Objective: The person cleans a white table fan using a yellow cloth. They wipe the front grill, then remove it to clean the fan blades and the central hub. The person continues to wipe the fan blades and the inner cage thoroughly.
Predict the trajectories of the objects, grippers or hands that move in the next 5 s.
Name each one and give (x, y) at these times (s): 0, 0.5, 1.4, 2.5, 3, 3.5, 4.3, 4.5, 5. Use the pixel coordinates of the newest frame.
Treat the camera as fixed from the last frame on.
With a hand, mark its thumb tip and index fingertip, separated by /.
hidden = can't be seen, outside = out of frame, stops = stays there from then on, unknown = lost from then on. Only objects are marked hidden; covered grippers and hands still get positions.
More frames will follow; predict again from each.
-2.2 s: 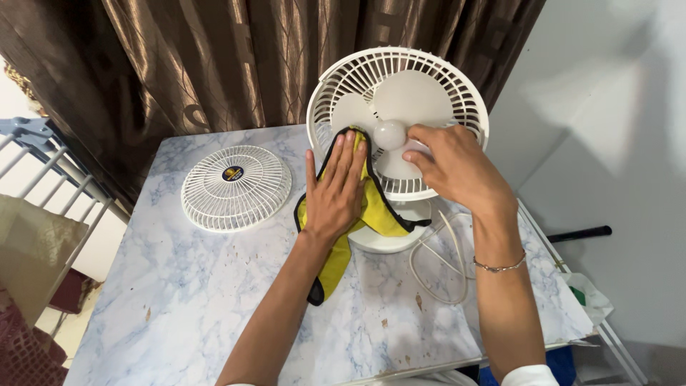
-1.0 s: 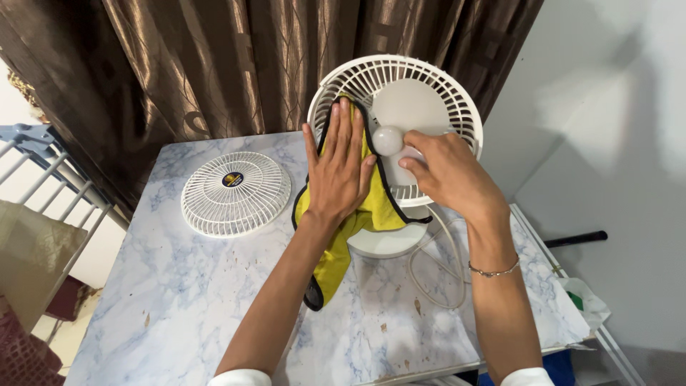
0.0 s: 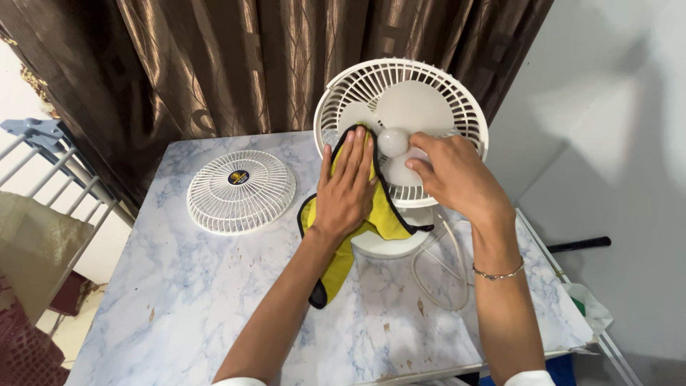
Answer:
yellow cloth with black trim: (354, 214) (354, 199) (348, 224) (350, 201) (351, 199) (353, 210) (352, 203) (354, 199) (355, 197)
left hand: (374, 177)/(369, 139) (386, 151)/(372, 102) (356, 202)/(370, 169) (360, 157)/(361, 119) (378, 160)/(369, 118) (385, 175)/(370, 134) (382, 150)/(354, 110) (384, 147)/(359, 105) (377, 142)/(368, 99)
right hand: (406, 163)/(410, 148) (405, 161)/(412, 148) (418, 153)/(424, 129) (419, 146)/(427, 132) (416, 149)/(425, 141) (414, 151)/(423, 141) stops

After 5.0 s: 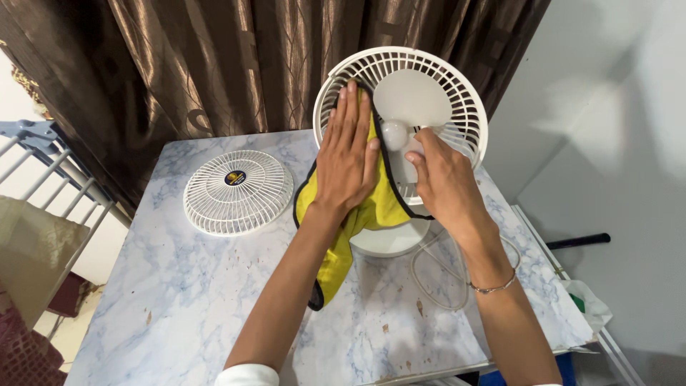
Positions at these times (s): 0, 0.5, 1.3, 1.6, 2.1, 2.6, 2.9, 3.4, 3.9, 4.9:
yellow cloth with black trim: (352, 197) (353, 210) (351, 200) (344, 218) (343, 206) (346, 198) (344, 217) (345, 212) (344, 205) (346, 202)
left hand: (373, 142)/(363, 98) (368, 175)/(370, 142) (362, 152)/(365, 119) (335, 175)/(353, 148) (370, 161)/(363, 124) (375, 147)/(364, 104) (361, 178)/(369, 147) (349, 162)/(356, 125) (359, 159)/(367, 120) (359, 162)/(383, 125)
right hand: (409, 154)/(418, 143) (410, 154)/(419, 143) (407, 152)/(417, 141) (408, 155)/(416, 142) (405, 153)/(413, 142) (405, 155)/(413, 144) (405, 154)/(414, 145) (402, 158)/(412, 149) (401, 158)/(411, 149) (435, 143)/(429, 132)

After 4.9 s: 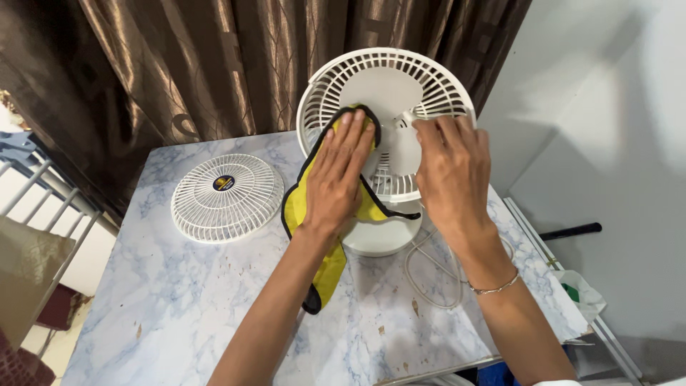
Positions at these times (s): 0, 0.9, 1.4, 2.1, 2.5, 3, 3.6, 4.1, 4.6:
yellow cloth with black trim: (334, 204) (349, 202) (347, 211) (342, 202) (343, 199) (347, 195) stops
left hand: (347, 162)/(369, 123) (367, 164)/(392, 128) (366, 180)/(379, 149) (398, 159)/(407, 140) (397, 157)/(404, 142) (382, 151)/(392, 126) (374, 147)/(379, 120) (378, 153)/(396, 128) (372, 160)/(368, 135)
right hand: (423, 140)/(417, 129) (416, 158)/(415, 151) (416, 159)/(415, 150) (417, 166)/(414, 153) (415, 166)/(411, 154) (414, 163)/(413, 151) (411, 165)/(410, 150) (411, 168)/(409, 153) (415, 163)/(412, 149)

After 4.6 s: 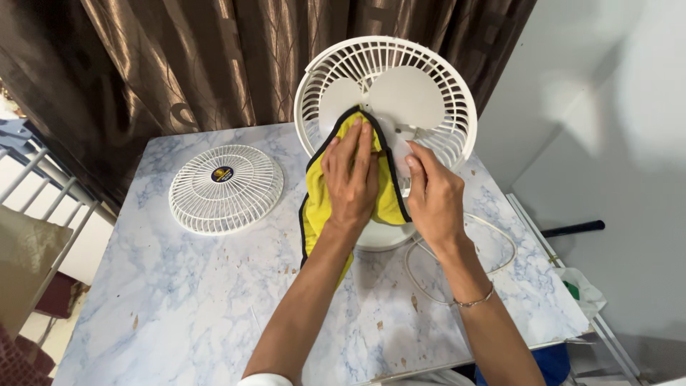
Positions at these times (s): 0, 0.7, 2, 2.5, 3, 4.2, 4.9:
yellow cloth with black trim: (347, 193) (347, 195) (356, 200) (356, 198) (354, 205) (351, 211) (345, 211)
left hand: (369, 154)/(365, 127) (389, 140)/(388, 113) (360, 122)/(356, 97) (393, 121)/(361, 91) (353, 130)/(349, 106) (388, 143)/(366, 107) (350, 147)/(362, 108)

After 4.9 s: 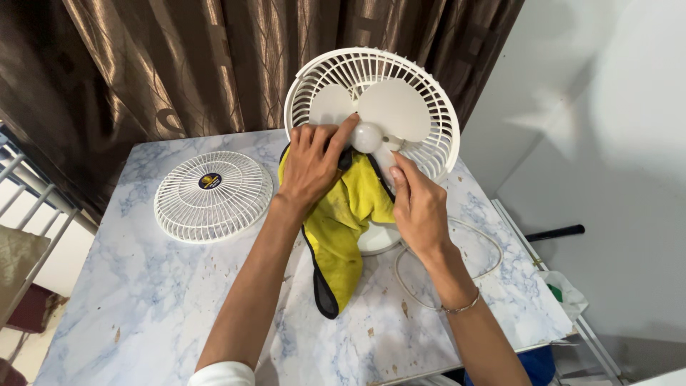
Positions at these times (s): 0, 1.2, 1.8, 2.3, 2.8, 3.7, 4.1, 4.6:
yellow cloth with black trim: (338, 217) (340, 216) (342, 200) (343, 204) (344, 199) (352, 205) stops
left hand: (342, 154)/(354, 115) (343, 148)/(355, 112) (355, 117)/(332, 105) (348, 126)/(322, 121) (354, 114)/(328, 106) (362, 139)/(342, 135) (379, 154)/(387, 125) (381, 166)/(392, 142)

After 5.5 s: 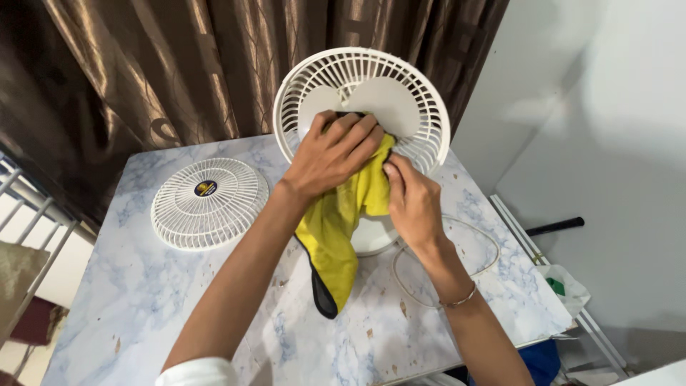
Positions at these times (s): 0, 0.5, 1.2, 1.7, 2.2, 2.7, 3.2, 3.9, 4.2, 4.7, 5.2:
yellow cloth with black trim: (339, 206) (342, 204) (342, 209) (343, 208) (338, 215) (336, 205) (342, 206) (342, 219) (341, 219) (338, 218) (334, 222)
left hand: (366, 149)/(375, 130) (361, 161)/(364, 124) (375, 153)/(377, 130) (348, 151)/(343, 119) (341, 159)/(341, 152) (347, 153)/(359, 128) (360, 159)/(363, 124) (371, 204)/(374, 164) (352, 202)/(343, 165) (365, 196)/(355, 160) (382, 206)/(378, 166)
right hand: (391, 166)/(388, 156) (390, 167)/(387, 151) (390, 167)/(390, 161) (389, 167)/(389, 151) (388, 167)/(388, 150) (388, 166)/(386, 149) (388, 166)/(386, 152) (391, 165)/(388, 152) (389, 166)/(386, 152) (386, 167)/(383, 153) (387, 166)/(374, 151)

